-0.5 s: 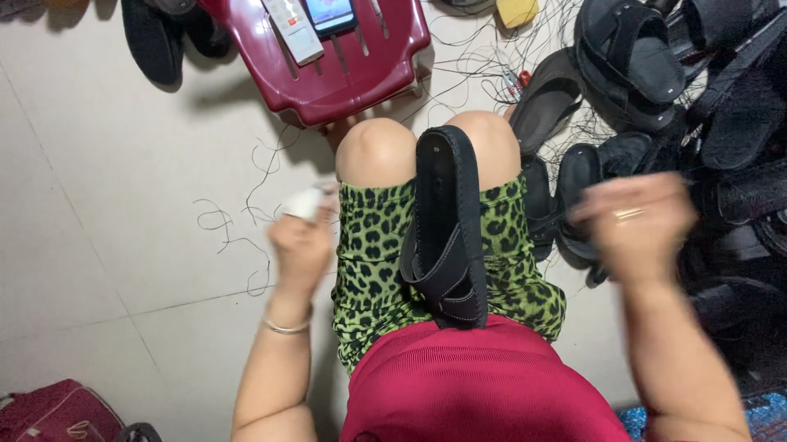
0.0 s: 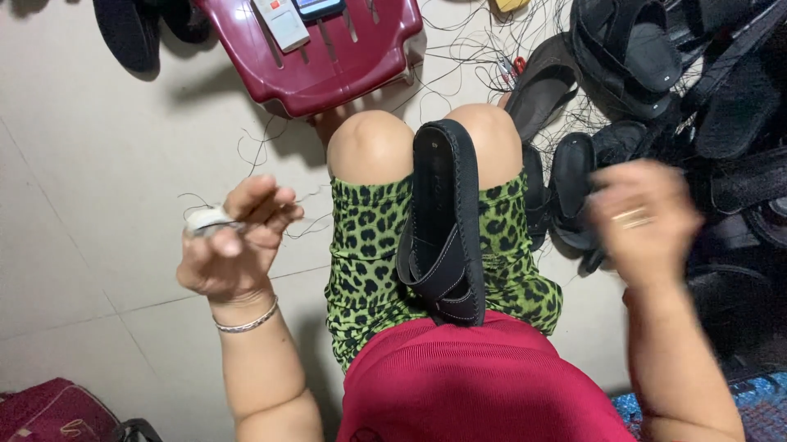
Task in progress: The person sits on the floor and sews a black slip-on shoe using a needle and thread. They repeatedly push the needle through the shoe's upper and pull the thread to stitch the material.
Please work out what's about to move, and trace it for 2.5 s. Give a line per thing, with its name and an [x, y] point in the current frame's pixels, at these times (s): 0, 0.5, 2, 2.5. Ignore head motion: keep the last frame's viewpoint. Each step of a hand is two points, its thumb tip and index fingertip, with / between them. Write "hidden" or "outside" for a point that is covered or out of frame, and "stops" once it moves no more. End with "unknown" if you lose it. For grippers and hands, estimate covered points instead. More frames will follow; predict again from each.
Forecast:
sewing awl needle: [224, 227] [183, 153] [458, 287] [428, 253]
black sewing thread: [314, 223] [313, 211] [381, 266] [472, 256]
left hand: [205, 245]/[236, 251] [167, 141]/[212, 151] [462, 378]/[466, 346] [431, 278]/[430, 259]
right hand: [623, 193]/[616, 178] [522, 243]/[519, 279] [531, 282]/[489, 253] [493, 269]/[488, 242]

